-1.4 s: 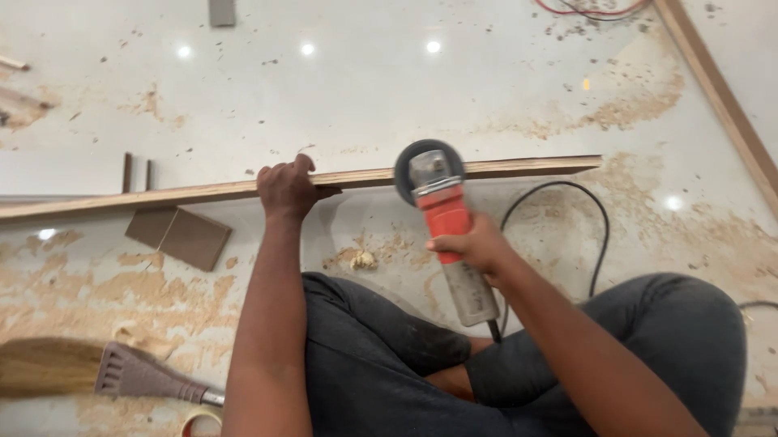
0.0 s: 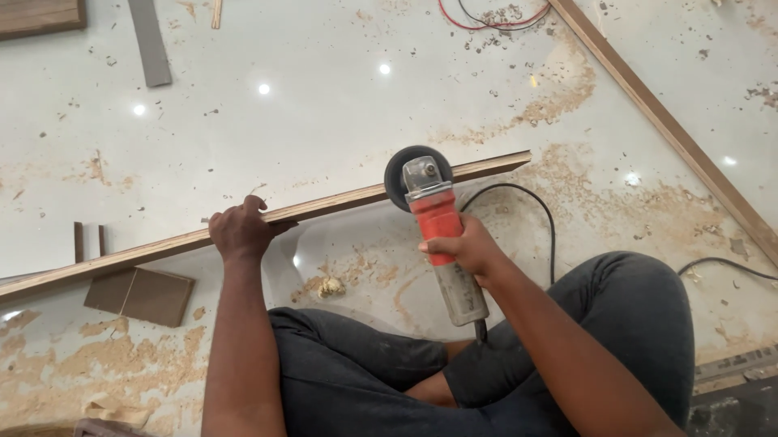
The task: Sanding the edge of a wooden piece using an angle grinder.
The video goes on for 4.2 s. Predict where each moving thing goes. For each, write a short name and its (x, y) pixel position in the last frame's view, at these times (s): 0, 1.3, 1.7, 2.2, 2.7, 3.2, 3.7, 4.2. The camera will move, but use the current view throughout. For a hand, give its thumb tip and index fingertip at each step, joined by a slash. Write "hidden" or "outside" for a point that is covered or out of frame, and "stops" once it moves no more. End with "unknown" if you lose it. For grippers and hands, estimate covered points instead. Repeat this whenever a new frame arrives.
red and grey angle grinder: (440, 233) (444, 233) (534, 211) (398, 233) (473, 217) (429, 227) (488, 221) (432, 235)
left hand: (298, 220)/(262, 212) (291, 226)/(254, 221) (291, 223)/(260, 222) (282, 208)/(266, 218) (304, 221)/(269, 218) (308, 219)/(271, 217) (301, 224)/(267, 222) (301, 218)/(272, 218)
right hand: (427, 246)/(434, 227) (425, 241)/(431, 226) (517, 207)/(519, 208) (383, 248)/(397, 226) (453, 221)/(461, 210) (413, 234)/(421, 220) (472, 225)/(476, 217) (420, 244)/(429, 229)

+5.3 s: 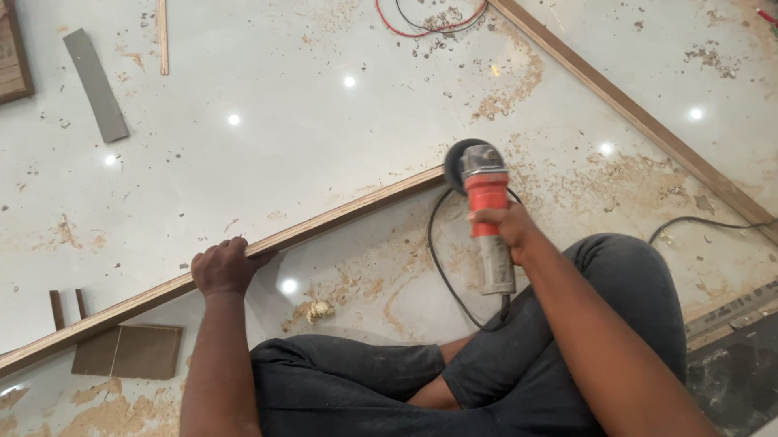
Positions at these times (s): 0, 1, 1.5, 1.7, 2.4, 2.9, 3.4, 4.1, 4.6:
red and grey angle grinder: (487, 214) (494, 207) (502, 203) (493, 206) (507, 199) (499, 208) (486, 213) (403, 240) (510, 203)
right hand: (472, 219)/(477, 210) (481, 210)/(484, 203) (483, 204)/(487, 201) (479, 205)/(483, 203) (492, 195)/(494, 196) (482, 204)/(485, 202) (470, 215)/(475, 208) (387, 251)/(393, 235) (495, 203)/(496, 202)

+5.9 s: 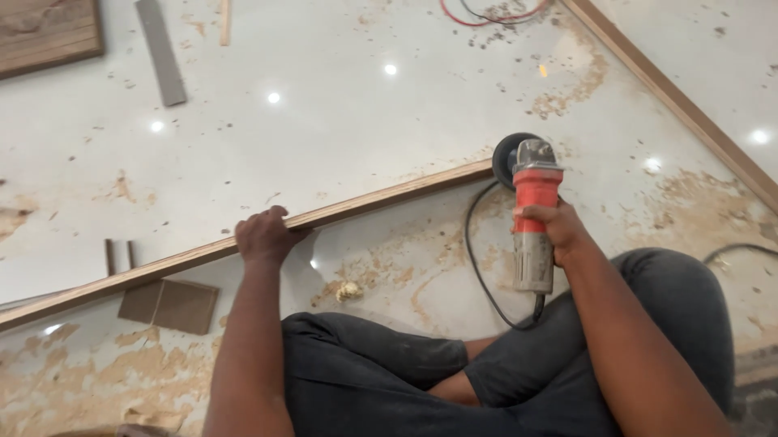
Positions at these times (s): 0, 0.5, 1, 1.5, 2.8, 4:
red and grey angle grinder: (534, 210) (385, 239) (531, 205) (586, 173) (556, 183) (593, 154)
long laminated plywood strip: (226, 248) (225, 244) (235, 240) (239, 246) (241, 315) (241, 315)
left hand: (313, 230)/(282, 218) (312, 227)/(284, 206) (313, 228)/(289, 213) (314, 232)/(275, 206) (536, 301)/(533, 250) (621, 266)/(577, 221)
right hand: (520, 208)/(520, 204) (369, 254)/(376, 236) (518, 204)/(520, 202) (591, 176)/(579, 174) (574, 204)/(552, 191) (619, 229)/(574, 191)

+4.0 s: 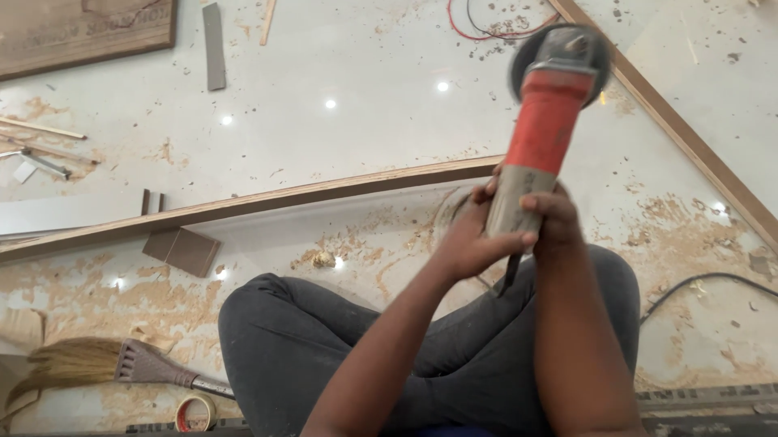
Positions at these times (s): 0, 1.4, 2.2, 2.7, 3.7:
red and grey angle grinder: (541, 140) (711, 273) (666, 250) stops
long laminated plywood strip: (188, 215) (188, 215) (255, 191) (235, 175) (207, 119)
left hand: (530, 241)/(512, 202) (329, 187)/(306, 203) (305, 195)/(305, 194) (311, 202)/(311, 198) (261, 201)/(276, 186)
right hand: (526, 203)/(500, 168) (674, 298)/(733, 303) (716, 258)/(747, 256) (533, 151)/(542, 169) (503, 151)/(503, 133)

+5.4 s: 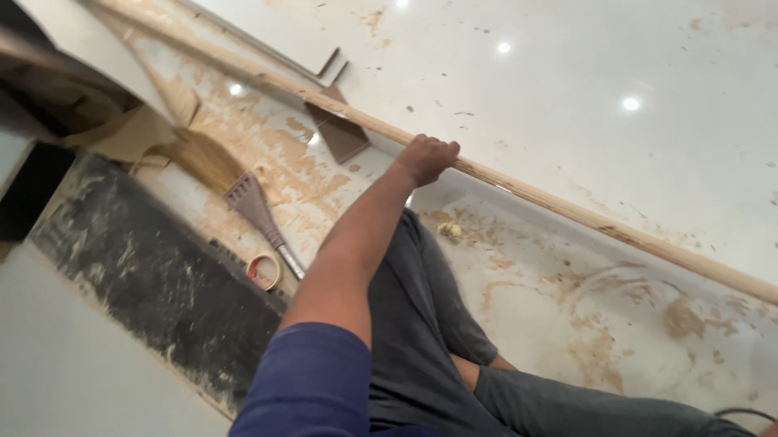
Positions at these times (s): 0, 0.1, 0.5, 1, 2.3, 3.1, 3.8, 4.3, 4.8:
long laminated plywood strip: (407, 140) (414, 144) (453, 158) (593, 249) outside (752, 401) outside (684, 312) (677, 308)
left hand: (441, 160)/(448, 157) (458, 165)/(468, 152) (686, 281)/(726, 265) (461, 197)/(482, 137) (527, 247)/(549, 226) (759, 393)/outside (698, 391)/(704, 334) outside/(354, 401) (275, 312)/(292, 299)

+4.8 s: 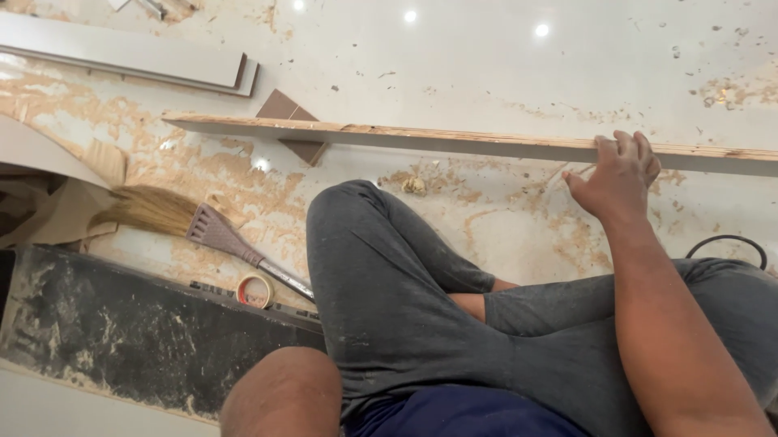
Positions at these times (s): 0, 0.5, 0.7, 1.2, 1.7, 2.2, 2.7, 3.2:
long laminated plywood strip: (565, 149) (559, 153) (554, 154) (530, 163) (581, 180) (638, 182) (634, 135) (620, 125)
brown rectangular board offcut: (293, 126) (293, 126) (293, 126) (293, 126) (336, 116) (419, 135) (403, 143) (407, 139)
left hand: (230, 274)/(240, 257) (122, 340)/(155, 297) (136, 281)/(173, 237) (334, 163)/(277, 178) (359, 153)/(306, 150) (423, 180)/(380, 156) (418, 180)/(371, 144) (420, 179)/(373, 148)
right hand: (565, 177)/(599, 143) (563, 181)/(597, 145) (554, 183)/(584, 137) (557, 166)/(570, 164) (701, 199)/(703, 192) (753, 202)/(753, 191) (555, 162)/(587, 101) (538, 151)/(557, 84)

